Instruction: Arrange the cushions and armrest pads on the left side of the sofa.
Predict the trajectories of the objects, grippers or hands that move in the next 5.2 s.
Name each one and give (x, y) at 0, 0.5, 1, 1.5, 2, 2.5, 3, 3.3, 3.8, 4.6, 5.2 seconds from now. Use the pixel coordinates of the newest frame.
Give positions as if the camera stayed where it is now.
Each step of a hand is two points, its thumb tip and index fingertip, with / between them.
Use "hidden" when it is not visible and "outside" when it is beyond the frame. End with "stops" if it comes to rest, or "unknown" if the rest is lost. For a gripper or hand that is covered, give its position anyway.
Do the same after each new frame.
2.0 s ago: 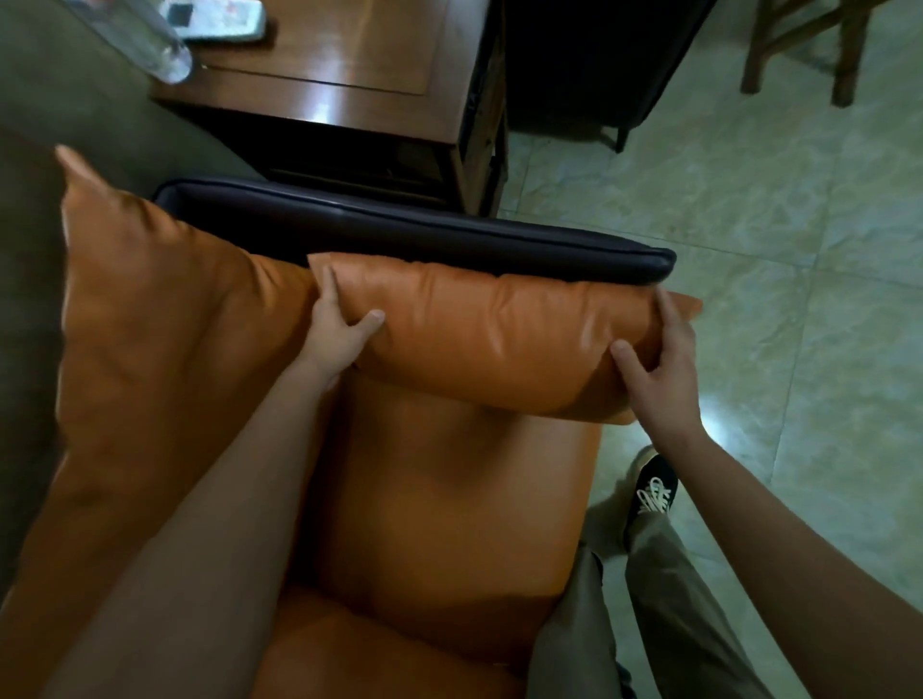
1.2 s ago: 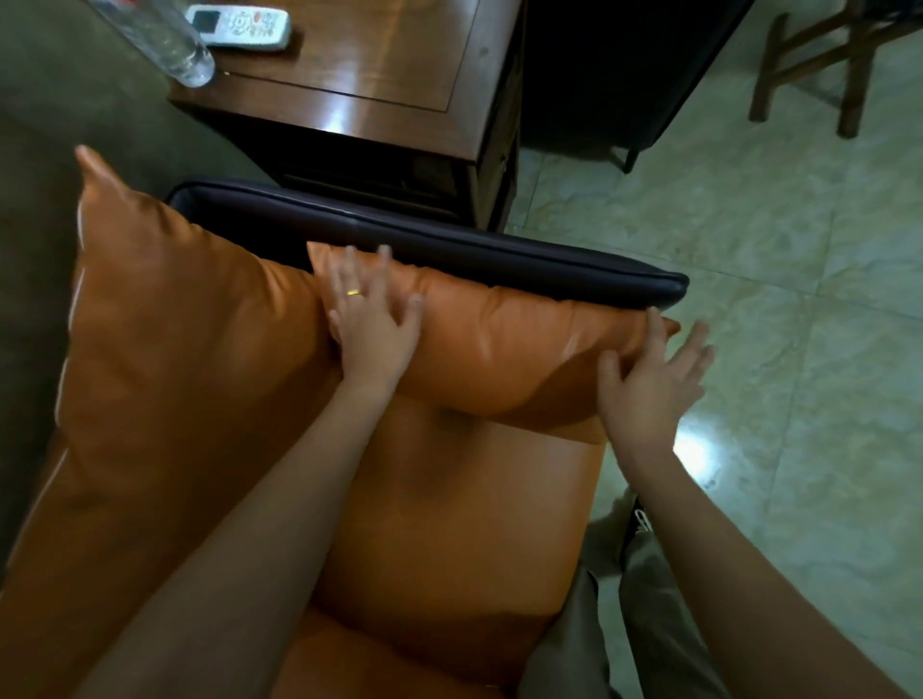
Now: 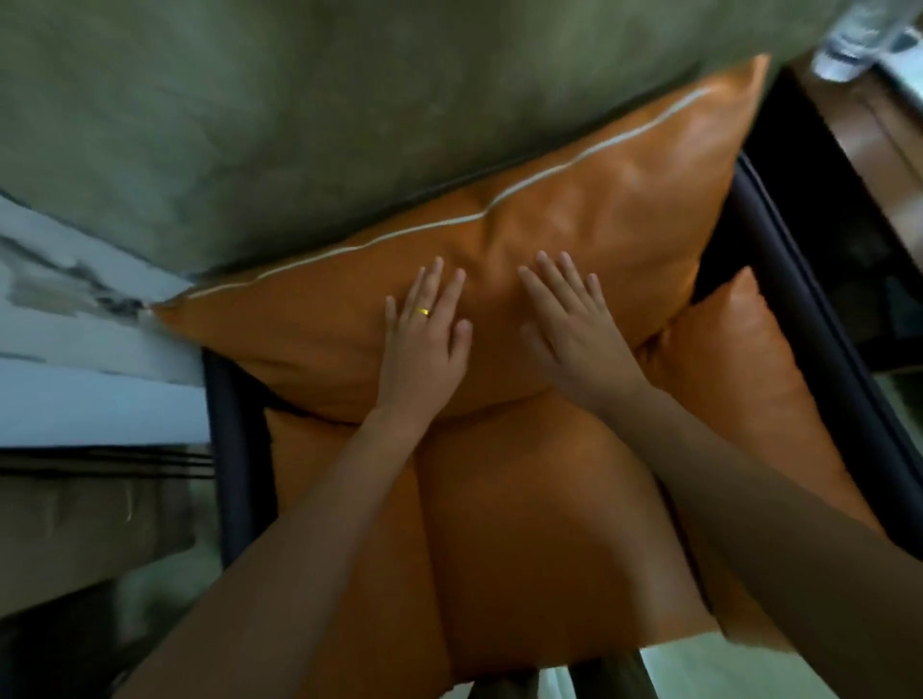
left hand: (461, 322)/(458, 275) (389, 284)/(379, 252) (321, 284)/(306, 268) (378, 269)/(372, 240) (227, 320)/(218, 315) (370, 304)/(346, 268) (453, 343)/(439, 300) (389, 348)/(373, 310) (407, 406)/(371, 374) (456, 407)/(415, 383) (377, 584)/(334, 560)
right hand: (529, 323)/(526, 270) (498, 244)/(484, 206) (634, 162)/(640, 130) (450, 244)/(450, 202) (388, 262)/(394, 230) (627, 180)/(644, 138) (469, 345)/(461, 296) (529, 311)/(522, 260) (530, 377)/(534, 325) (536, 397)/(524, 359) (482, 503)/(463, 459)

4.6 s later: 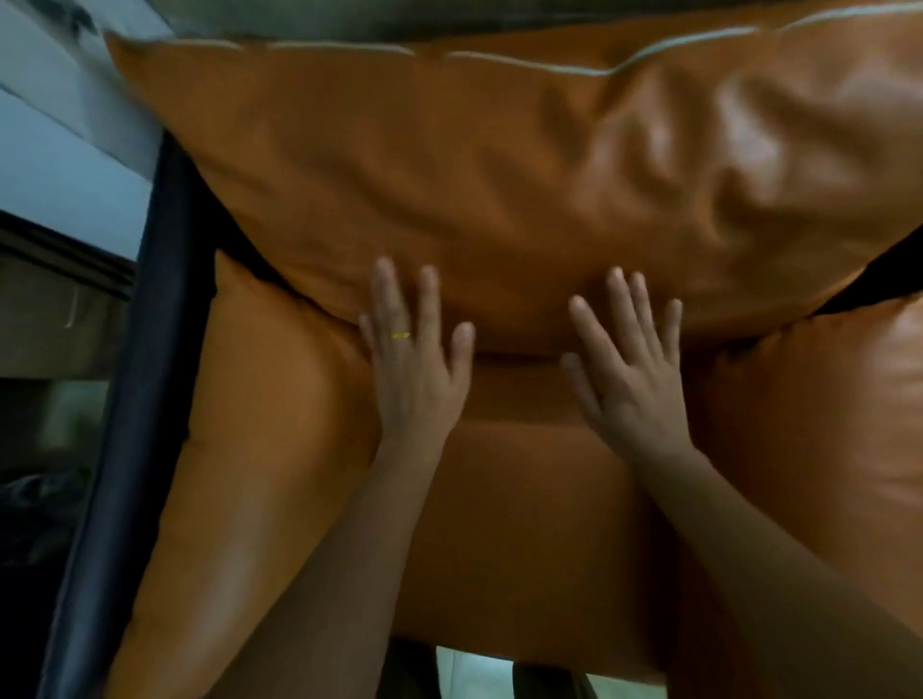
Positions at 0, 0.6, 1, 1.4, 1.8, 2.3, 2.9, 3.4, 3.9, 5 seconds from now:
small orange leather armrest cushion: (822, 476) (822, 476) (822, 476) (822, 476) (822, 476) (822, 476) (822, 476) (822, 476) (822, 476) (920, 633)
small orange leather armrest cushion: (260, 476) (260, 476) (241, 478) (266, 464) (266, 478) (277, 455) (307, 398) (300, 411) (323, 429) (323, 429)
left hand: (462, 325)/(421, 272) (282, 500)/(238, 452) (184, 557)/(156, 512) (171, 585)/(155, 557) (159, 685)/(99, 691) (190, 635)/(106, 668) (241, 506)/(159, 531) (228, 534)/(154, 535) (362, 476)/(351, 404) outside
right hand: (572, 352)/(579, 294) (448, 455)/(445, 393) (175, 473)/(182, 433) (218, 428)/(207, 396) (228, 396)/(220, 342) (233, 398)/(222, 344) (242, 344)/(231, 301) (282, 408)/(272, 354) (409, 439)/(436, 377) (885, 612)/outside

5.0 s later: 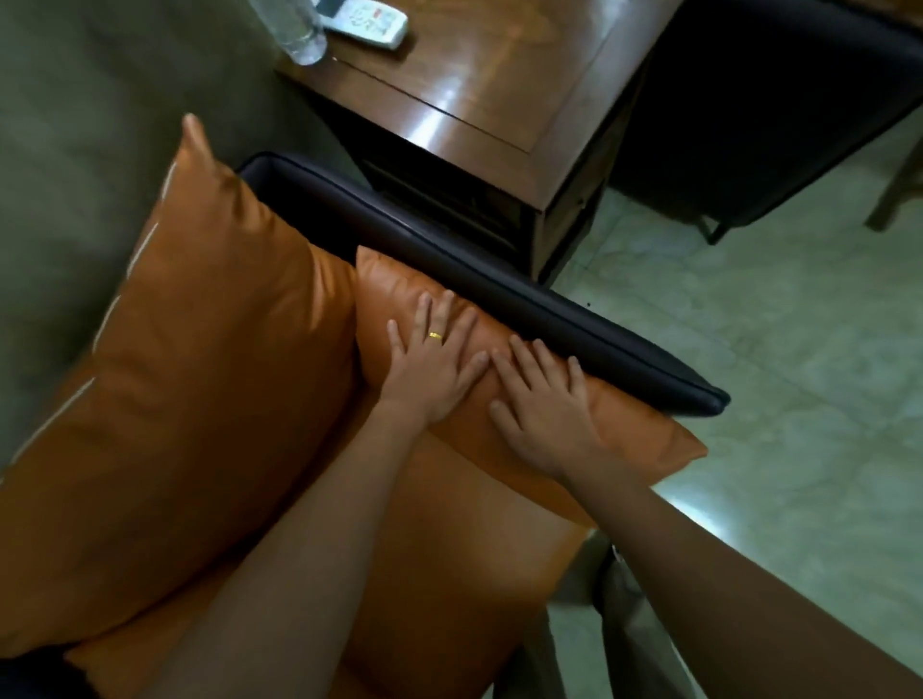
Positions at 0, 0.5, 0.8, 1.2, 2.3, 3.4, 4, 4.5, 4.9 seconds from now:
small orange leather armrest cushion: (505, 389) (500, 397) (499, 396) (501, 402) (462, 370) (439, 286) stops
left hand: (482, 353)/(473, 309) (456, 349)/(450, 302) (427, 317)/(404, 272) (526, 399)/(511, 333) (438, 353)/(438, 310) outside outside outside outside
right hand: (493, 396)/(497, 347) (562, 435)/(595, 392) (598, 458)/(645, 411) (620, 461)/(675, 416) (519, 404)/(577, 369) outside/(609, 660) outside outside outside/(422, 683)

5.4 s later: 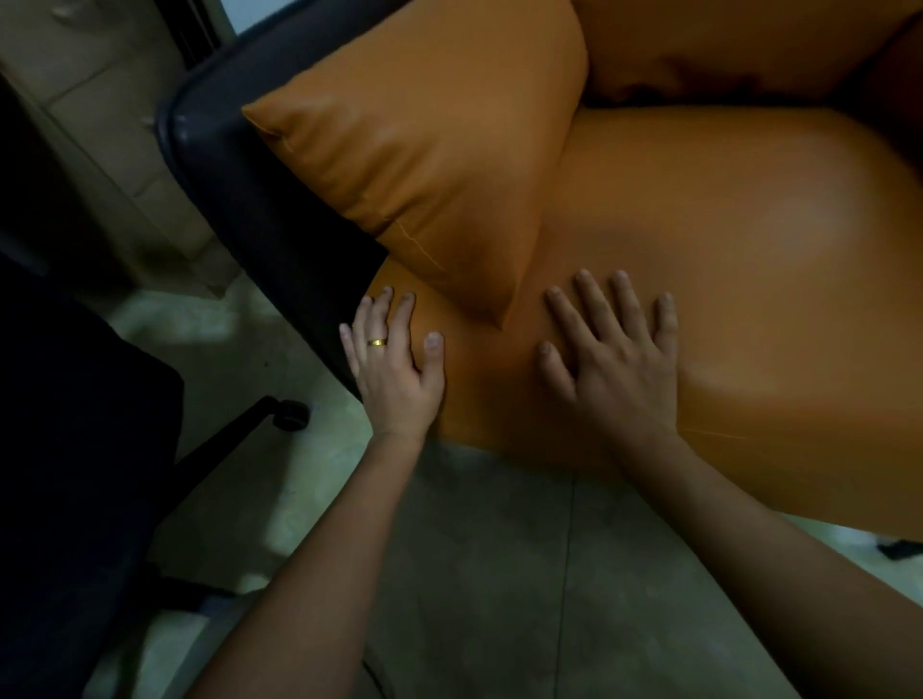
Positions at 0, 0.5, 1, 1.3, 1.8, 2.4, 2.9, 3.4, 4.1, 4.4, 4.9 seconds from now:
left hand: (429, 326)/(410, 298) (426, 318)/(419, 292) (423, 317)/(417, 289) (428, 339)/(410, 305) (636, 350)/(631, 307) (636, 336)/(633, 289) (777, 363)/(769, 317) (811, 349)/(805, 297) (877, 377)/(873, 316) (875, 376)/(878, 316) (863, 406)/(829, 345)
right hand: (546, 343)/(562, 289) (549, 339)/(563, 286) (547, 340)/(560, 289) (558, 344)/(565, 297) (755, 342)/(767, 298) (744, 333)/(763, 285) outside outside outside outside outside

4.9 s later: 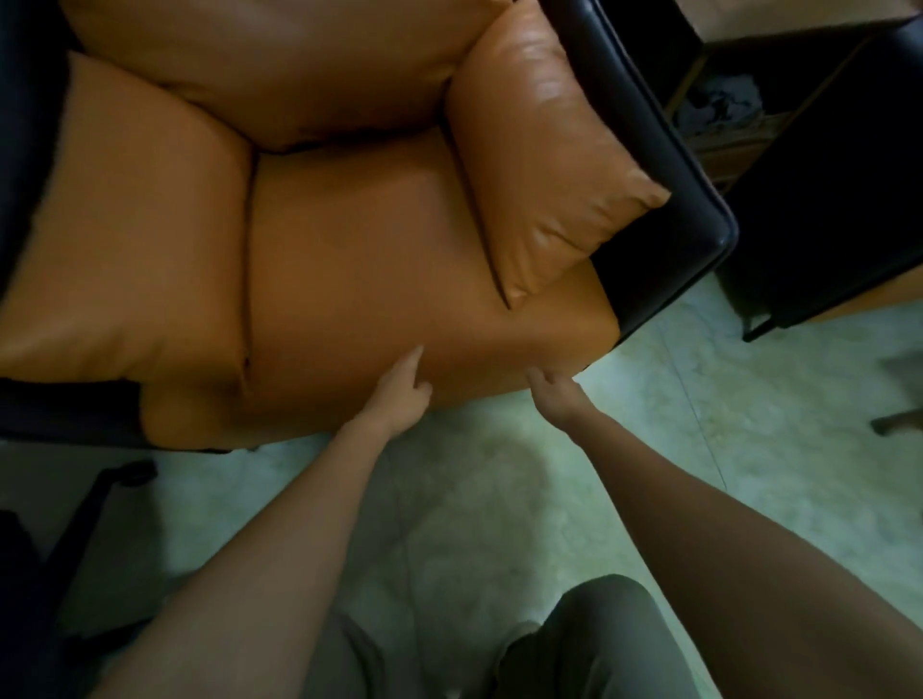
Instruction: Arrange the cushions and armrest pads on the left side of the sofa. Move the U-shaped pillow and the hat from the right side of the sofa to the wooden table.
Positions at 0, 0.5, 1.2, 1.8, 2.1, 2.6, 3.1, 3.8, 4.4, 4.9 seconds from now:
left hand: (424, 381)/(418, 345) (384, 498)/(392, 483) (346, 303)/(360, 296) (554, 280)/(553, 278) (764, 292)/(743, 275) outside outside outside outside outside
right hand: (534, 365)/(532, 378) (656, 472)/(618, 470) (681, 303)/(651, 306) outside/(911, 314) outside outside outside outside outside outside

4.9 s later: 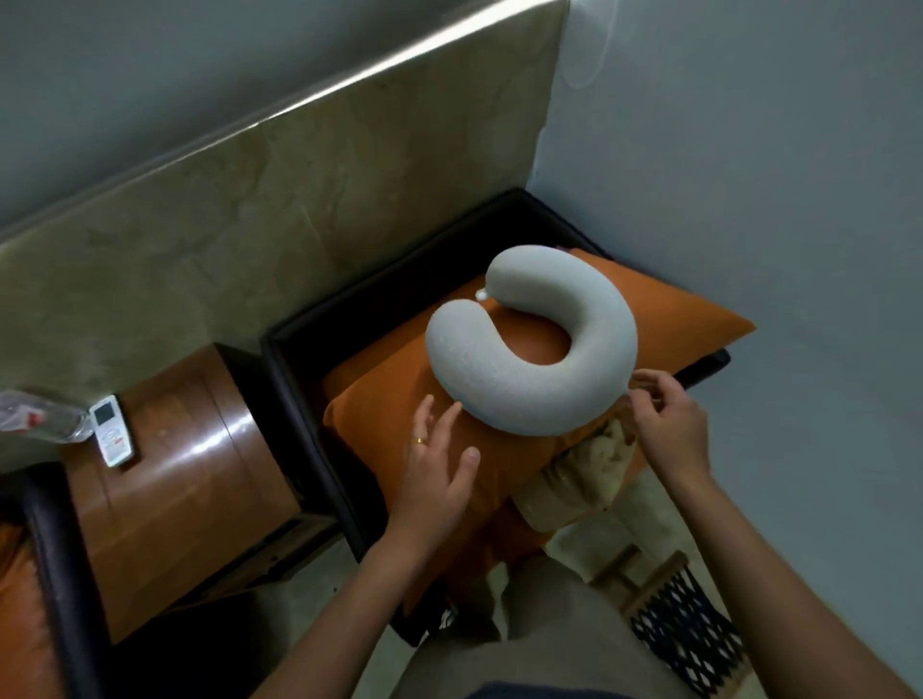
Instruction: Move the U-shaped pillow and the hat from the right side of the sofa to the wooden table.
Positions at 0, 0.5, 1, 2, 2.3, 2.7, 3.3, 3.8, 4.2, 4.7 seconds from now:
light gray U-shaped neck pillow: (537, 346) (537, 352) (533, 365) (333, 565) (290, 556) (210, 487) (209, 412) (215, 416) (215, 416) (198, 410)
left hand: (476, 447)/(463, 403) (511, 342)/(453, 303) (522, 359)/(456, 316) (240, 634)/(154, 568) (187, 606)/(118, 532) (113, 503)/(69, 439) (129, 410)/(106, 369) (150, 401)/(113, 368) (151, 400)/(115, 369) (134, 419)/(124, 389)
right hand: (637, 388)/(631, 375) (561, 261)/(565, 228) (549, 313)/(541, 256) (311, 528)/(301, 449) (273, 510)/(271, 438) (194, 433)/(203, 373) (199, 368)/(202, 327) (202, 378)/(206, 335) (199, 381)/(205, 335) (198, 395)/(206, 352)

